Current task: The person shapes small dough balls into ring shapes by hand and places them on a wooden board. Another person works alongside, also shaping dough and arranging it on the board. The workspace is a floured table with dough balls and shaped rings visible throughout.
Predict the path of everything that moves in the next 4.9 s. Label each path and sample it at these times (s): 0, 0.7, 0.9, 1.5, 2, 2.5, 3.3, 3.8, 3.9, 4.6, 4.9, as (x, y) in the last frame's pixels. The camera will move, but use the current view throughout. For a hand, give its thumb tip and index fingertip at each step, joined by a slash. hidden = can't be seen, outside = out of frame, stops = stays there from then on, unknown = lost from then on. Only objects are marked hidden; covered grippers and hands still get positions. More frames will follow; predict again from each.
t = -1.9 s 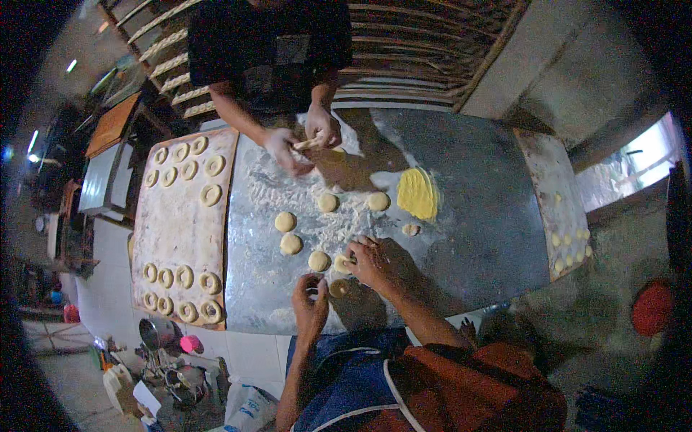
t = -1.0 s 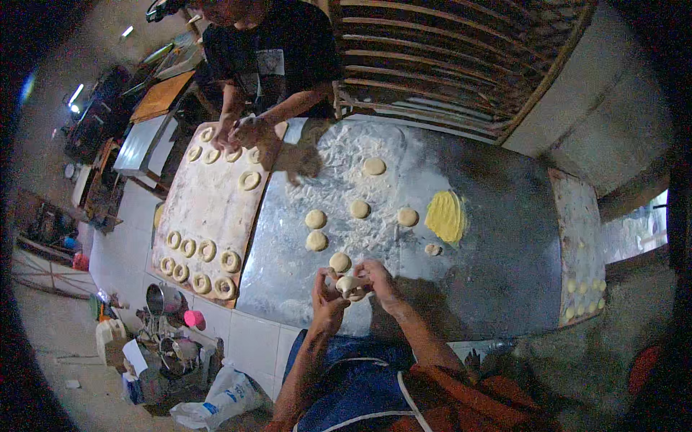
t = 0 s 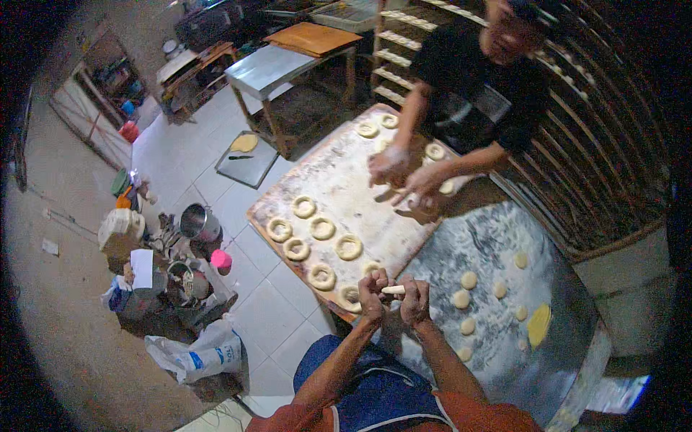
dough ball shaped into a ring: (394, 289) (269, 212) (272, 216) (263, 210) stops
dough ball shaped into a ring: (465, 353) (465, 353) (465, 353) (465, 353) (461, 351) (482, 349) (456, 296) (377, 243) (347, 231) (289, 188) (288, 192)
left hand: (381, 276)/(384, 285) (250, 203)/(254, 210) (264, 211)/(260, 207) (280, 211)/(275, 200) (440, 344)/(439, 339) (473, 346)/(471, 342) (446, 284)/(446, 286) (360, 223)/(364, 239) (334, 216)/(339, 230) (279, 183)/(278, 187) (286, 189)/(284, 188)
right hand: (396, 286)/(395, 287) (275, 218)/(285, 196) (312, 247)/(320, 223) (472, 345)/(479, 340) (453, 351)/(462, 348) (472, 349)/(493, 332) (456, 285)/(448, 286) (373, 237)/(373, 241) (354, 231)/(357, 227) (297, 195)/(308, 180) (359, 269)/(366, 253)

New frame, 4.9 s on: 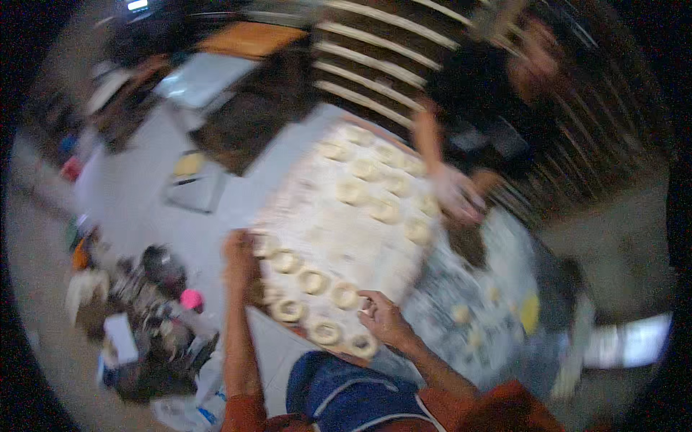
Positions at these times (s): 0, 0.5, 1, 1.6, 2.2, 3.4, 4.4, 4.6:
dough ball shaped into a ring: (461, 314) (453, 311) (475, 340) (485, 341) hidden (387, 264) (398, 272) (398, 272)
left hand: (253, 237)/(250, 235) (342, 273)/(340, 262) (471, 336)/(470, 331) (483, 338)/(479, 335) (434, 308)/(431, 316) (380, 265)/(378, 253) (484, 337)/(481, 330) (486, 335)/(482, 330)
right hand: (361, 316)/(364, 295) (457, 315)/(464, 310) (474, 342)/(483, 321) (486, 332)/(474, 338) (439, 318)/(439, 306) (503, 314)/(509, 309) (482, 336)/(493, 316) (485, 340)/(495, 319)

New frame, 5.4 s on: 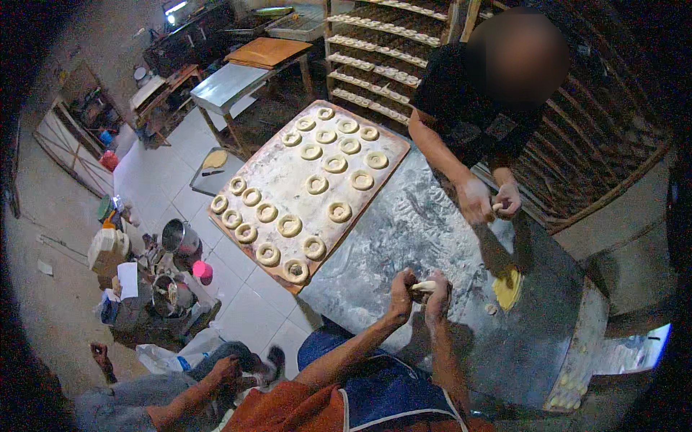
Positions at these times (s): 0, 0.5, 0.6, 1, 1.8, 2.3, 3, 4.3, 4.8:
dough ball shaped into a ring: (424, 286) (405, 279) (402, 280) (376, 267) (319, 236) (291, 212) (294, 188) (315, 137) hidden
left hand: (403, 271)/(411, 277) (398, 262)/(398, 272) (391, 265)/(393, 272) (395, 272)/(386, 277) (315, 222)/(315, 234) (283, 203)/(288, 212) (290, 184)/(286, 184) (308, 263)/(301, 259) (326, 247)/(302, 236)
right hand: (436, 269)/(420, 281) (408, 271)/(403, 279) (411, 272)/(408, 279) (392, 282)/(396, 283) (318, 227)/(328, 243) (298, 211)/(304, 216) (352, 282)/(358, 267) (444, 293)/(447, 284) (482, 303)/(484, 296)

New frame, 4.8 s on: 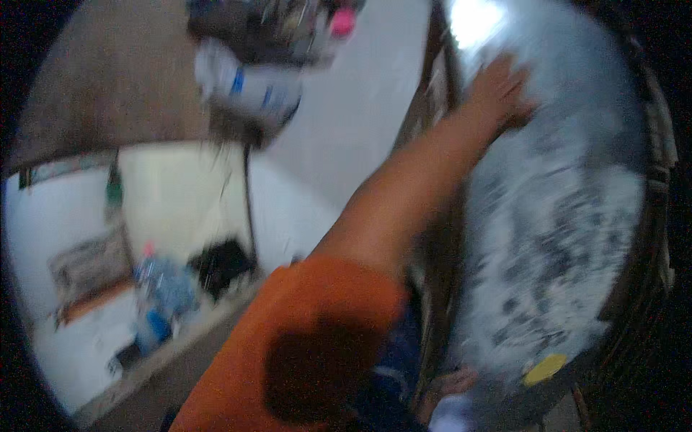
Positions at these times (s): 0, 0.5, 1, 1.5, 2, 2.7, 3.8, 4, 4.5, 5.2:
left hand: (535, 104)/(528, 64) (533, 82)/(522, 51) (502, 74)/(496, 52) (511, 77)/(527, 57) (507, 69)/(515, 45) (502, 74)/(491, 49) (552, 86)/(558, 72) (504, 37)/(508, 22) (450, 24)/(450, 31) (494, 37)/(505, 23)
right hand: (527, 346)/(534, 344) (513, 338)/(519, 335) (446, 350)/(450, 350) (463, 333)/(457, 333) (467, 348)/(467, 349) (463, 348)/(460, 349) (454, 363)/(460, 367) (455, 382)/(452, 376) (458, 389)/(452, 381) (484, 116)/(514, 107)

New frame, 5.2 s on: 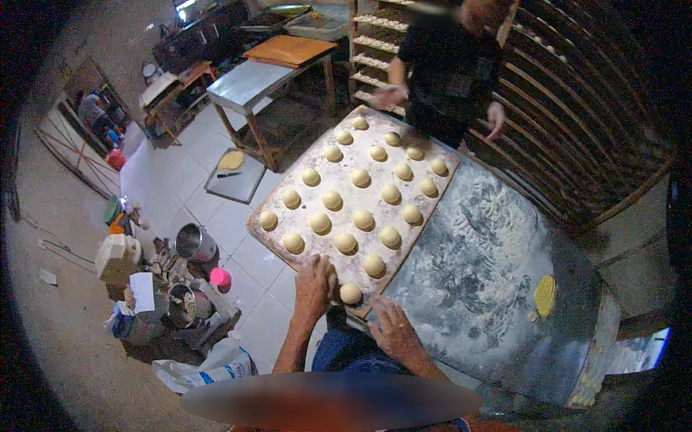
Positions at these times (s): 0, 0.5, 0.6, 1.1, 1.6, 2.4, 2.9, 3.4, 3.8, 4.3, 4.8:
dough ball shaped into a ring: (350, 293) (350, 293) (350, 293) (350, 293) (350, 293) (350, 293) (350, 293) (350, 293) (350, 293) (350, 293) (368, 293)
left hand: (331, 276)/(325, 260) (340, 269)/(334, 251) (347, 272)/(338, 252) (293, 290)/(287, 277) (199, 259)/(199, 253) (241, 379)/(237, 375) (190, 345)/(191, 346) (168, 266)/(169, 265) (235, 266)/(238, 262) (350, 266)/(347, 250) (364, 288)/(368, 270)
right hand: (372, 325)/(376, 303) (355, 303)/(359, 284) (360, 303)/(361, 286) (358, 296)/(361, 277) (312, 323)/(311, 312) (360, 367)/(356, 352) (268, 314)/(264, 307) (258, 293)/(264, 297) (289, 272)/(295, 266) (348, 294)/(366, 271) (361, 295)/(379, 278)

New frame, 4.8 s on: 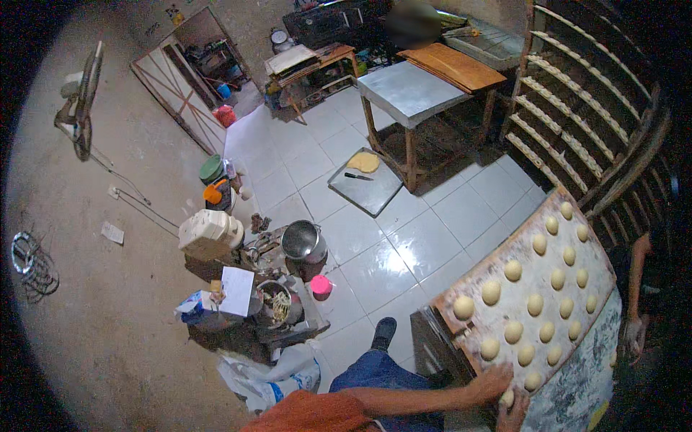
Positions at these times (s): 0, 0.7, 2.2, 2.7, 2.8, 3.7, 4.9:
dough ball shaped into a ring: (507, 397) (498, 420) (571, 424) (558, 425) (557, 427) (547, 418) (510, 395)
round dough ball: hidden (494, 390) (555, 407) stops
left hand: (501, 387)/(511, 372) (492, 400)/(498, 390) (571, 423)/(569, 418) (560, 421)/(563, 415) (562, 412)/(562, 408) (552, 392)/(548, 404) (503, 381)/(497, 383)
right hand: (503, 399)/(519, 385) (496, 423)/(509, 416) (570, 430)/(582, 420) (570, 422)/(559, 424) (573, 423)/(561, 426) (564, 416)/(549, 409) (511, 404)/(520, 392)

